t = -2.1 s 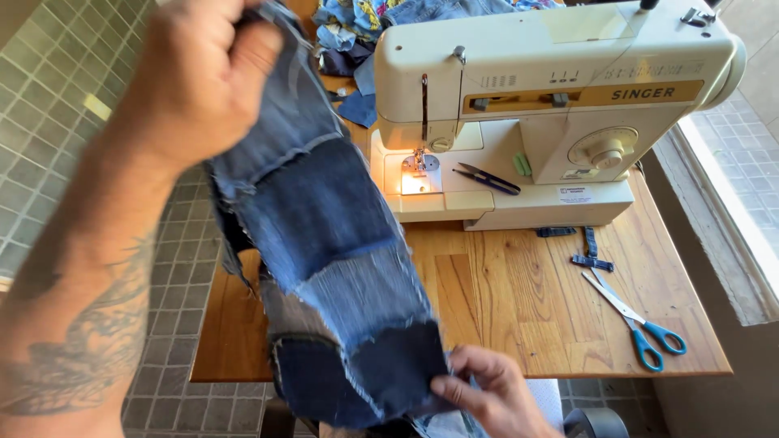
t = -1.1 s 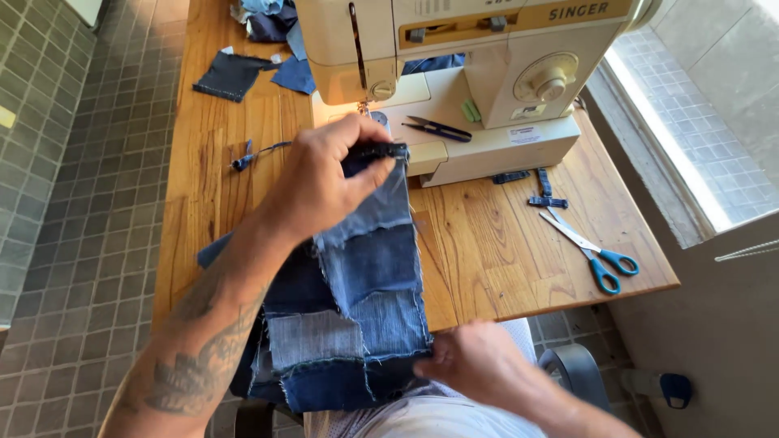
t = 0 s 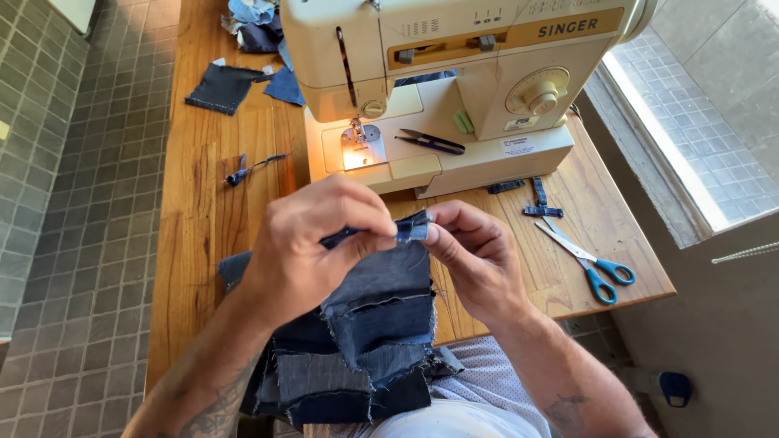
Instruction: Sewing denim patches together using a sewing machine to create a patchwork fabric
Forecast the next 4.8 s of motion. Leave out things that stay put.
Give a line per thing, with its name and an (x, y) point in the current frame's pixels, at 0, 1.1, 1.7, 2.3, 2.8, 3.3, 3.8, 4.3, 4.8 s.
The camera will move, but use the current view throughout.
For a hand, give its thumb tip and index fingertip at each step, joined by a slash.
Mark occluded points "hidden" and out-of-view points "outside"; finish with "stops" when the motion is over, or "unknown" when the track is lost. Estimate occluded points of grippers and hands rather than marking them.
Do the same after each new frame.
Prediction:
denim patchwork panel: (351, 322) (347, 326) (345, 325) (355, 321) (356, 321) (356, 325) (349, 329) (357, 331) (363, 334)
left hand: (396, 234)/(393, 231) (397, 266)/(407, 271) (391, 243)/(408, 244) (417, 243)/(420, 237) (415, 227)/(418, 215) (403, 253)/(410, 242) (405, 259)/(394, 248) (389, 245)/(408, 225) (399, 262)/(386, 269)
right hand: (427, 232)/(421, 225) (435, 260)/(423, 255) (431, 222)/(421, 227) (437, 208)/(433, 210) (439, 224)/(430, 196) (442, 229)/(439, 213) (448, 236)/(450, 236) (433, 236)/(434, 240) (434, 241)/(436, 232)

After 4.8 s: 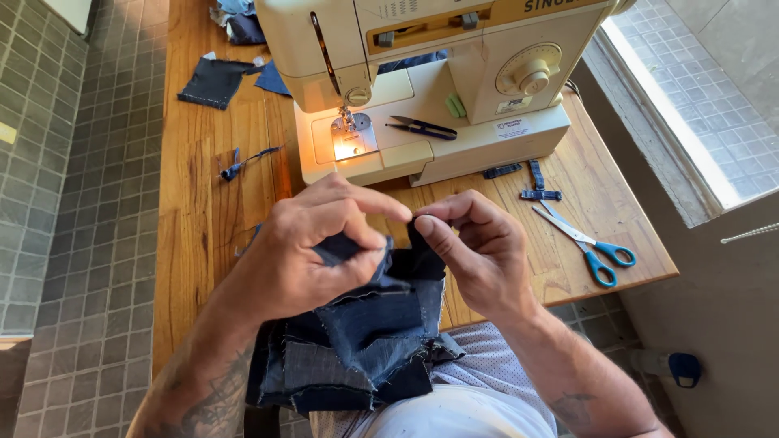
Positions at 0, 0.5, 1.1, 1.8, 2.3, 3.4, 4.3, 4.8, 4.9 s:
denim patchwork panel: (351, 322) (344, 320) (347, 318) (342, 314) (339, 317) (331, 310) (311, 307) (309, 299) (311, 296)
left hand: (384, 250)/(370, 256) (377, 279)/(360, 273) (413, 243)/(396, 227) (411, 224)/(400, 226) (409, 224)/(401, 227) (358, 198)/(340, 198) (320, 176)/(303, 176) (331, 161)/(316, 163) (329, 155)/(315, 158)
right hand: (423, 227)/(425, 218) (414, 235)/(414, 224) (417, 232)/(410, 216) (425, 239)/(412, 213) (417, 238)/(407, 214) (399, 303)/(410, 276) (384, 285)/(404, 284) (379, 277)/(386, 269) (375, 268)/(381, 264)

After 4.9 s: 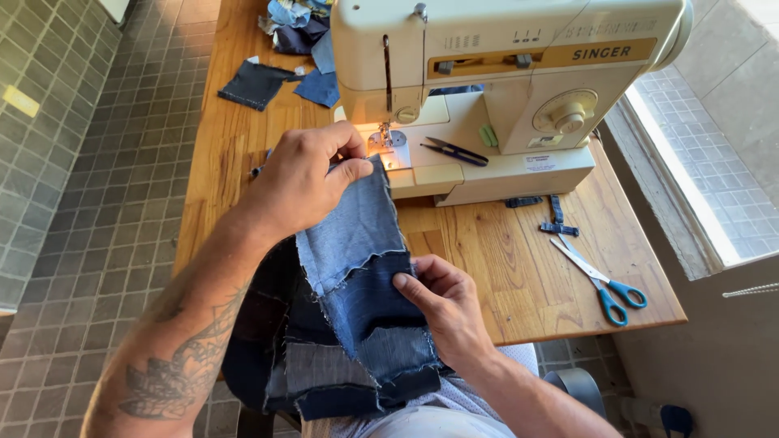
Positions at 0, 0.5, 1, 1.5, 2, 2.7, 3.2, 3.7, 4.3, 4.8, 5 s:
denim patchwork panel: (335, 298) (340, 285) (333, 271) (325, 256) (332, 253) (316, 246) (318, 241) (310, 241) (305, 247) stops
left hand: (371, 166)/(357, 167) (377, 157)/(372, 154) (388, 155)/(371, 149) (370, 189)/(339, 147) (303, 171)/(288, 190) (362, 173)/(372, 150) (391, 181)/(375, 146) (389, 188)/(384, 152) (387, 187)/(383, 159) stops
right hand: (397, 279)/(403, 276) (393, 243)/(401, 213) (363, 191)/(380, 153) (366, 195)/(396, 167) (370, 190)/(391, 154) (378, 189)/(390, 152) (377, 185)/(389, 150) (379, 184)/(387, 144) (414, 135)/(428, 141) (442, 129)/(429, 122) (441, 124)/(432, 117)

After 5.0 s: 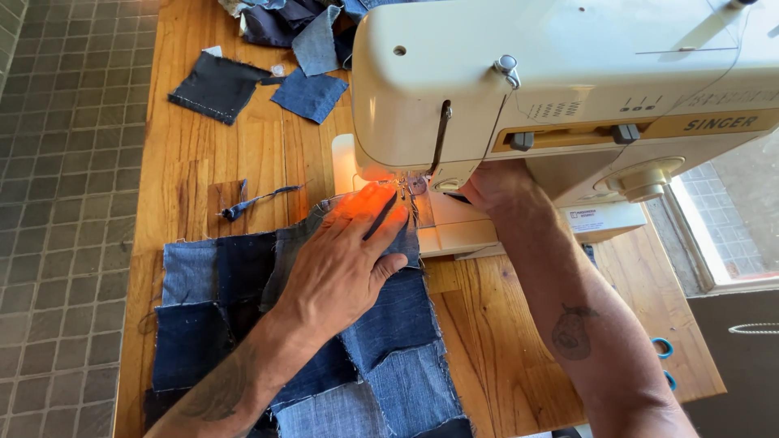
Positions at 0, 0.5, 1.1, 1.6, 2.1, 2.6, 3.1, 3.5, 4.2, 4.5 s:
denim patchwork panel: (304, 338) (301, 341) (289, 342) (292, 349) (318, 341) (322, 339) (321, 346) (318, 348) stops
blue-handled scissors: (661, 354) (661, 354) (661, 354) (661, 354) (661, 354) (661, 354) (661, 354) (648, 359) (651, 367) (654, 368)
left hand: (405, 258)/(400, 217) (404, 257)/(400, 215) (400, 262)/(393, 224) (395, 219)/(391, 208) (405, 179)/(376, 201) (392, 183)/(372, 203) (386, 206)/(377, 215) (379, 194)/(372, 196) (381, 191)/(374, 189) (375, 186)/(370, 188)
right hand: (462, 158)/(451, 148) (456, 157)/(456, 150) (407, 192)/(417, 196) (412, 193)/(420, 189) (407, 189)/(421, 162) (440, 199)/(445, 194) (442, 211)/(414, 210) (405, 228)/(414, 234) (386, 230)/(412, 235) (374, 231)/(396, 222)

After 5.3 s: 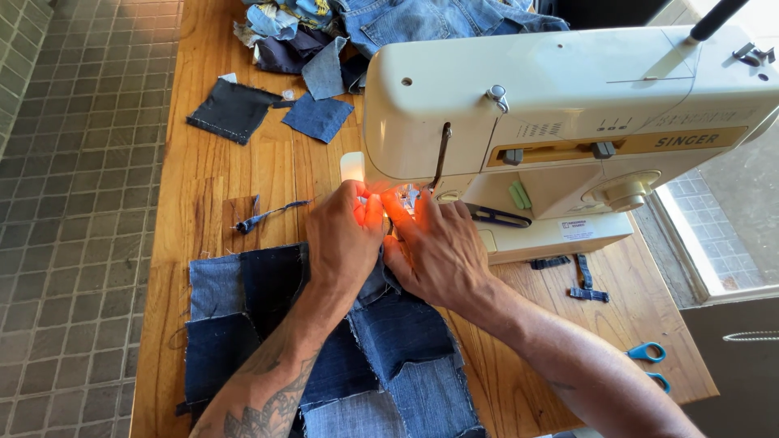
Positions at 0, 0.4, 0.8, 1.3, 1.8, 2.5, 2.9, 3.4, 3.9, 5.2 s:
denim patchwork panel: (326, 347) (326, 347) (328, 350) (332, 361) (345, 375) (365, 391) (368, 396) (367, 401) (368, 403) (373, 394)
left hand: (373, 194)/(364, 201) (365, 191)/(360, 182) (374, 191)/(363, 168) (377, 240)/(357, 237) (398, 259)/(389, 251) (419, 282)/(420, 273) (417, 285)/(414, 271) (434, 311)/(448, 283) (430, 305)/(411, 291) (428, 273)/(414, 265)
right hand: (385, 237)/(392, 219) (389, 242)/(400, 238) (397, 255)/(390, 238) (401, 266)/(394, 240) (417, 282)/(427, 268) (429, 290)/(439, 284) (426, 301)/(433, 279) (426, 307)/(428, 290) (434, 305)/(430, 299) (426, 316)/(439, 310)

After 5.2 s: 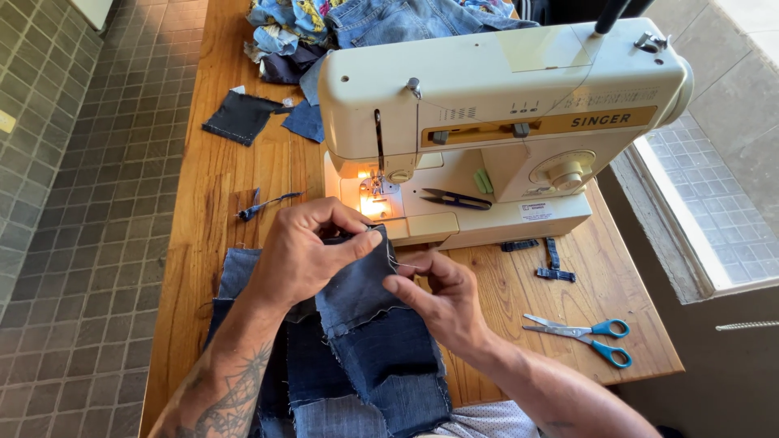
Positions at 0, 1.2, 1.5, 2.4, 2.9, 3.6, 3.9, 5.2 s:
denim patchwork panel: (332, 341) (316, 342) (308, 339) (304, 332) (303, 329) (301, 321) (298, 318) (294, 318)
left hand: (377, 238)/(366, 232) (367, 218)/(354, 221) (366, 207)/(356, 204) (375, 240)/(372, 215) (375, 249)/(376, 215) (375, 255)/(370, 220) (377, 259)/(368, 222) (378, 249)/(375, 215)
right hand: (386, 282)/(400, 278) (396, 288)/(410, 293) (387, 271)/(382, 253) (387, 263)/(374, 241) (381, 260)/(373, 227) (383, 254)/(373, 203) (382, 252)/(375, 205) (425, 174)/(432, 178)

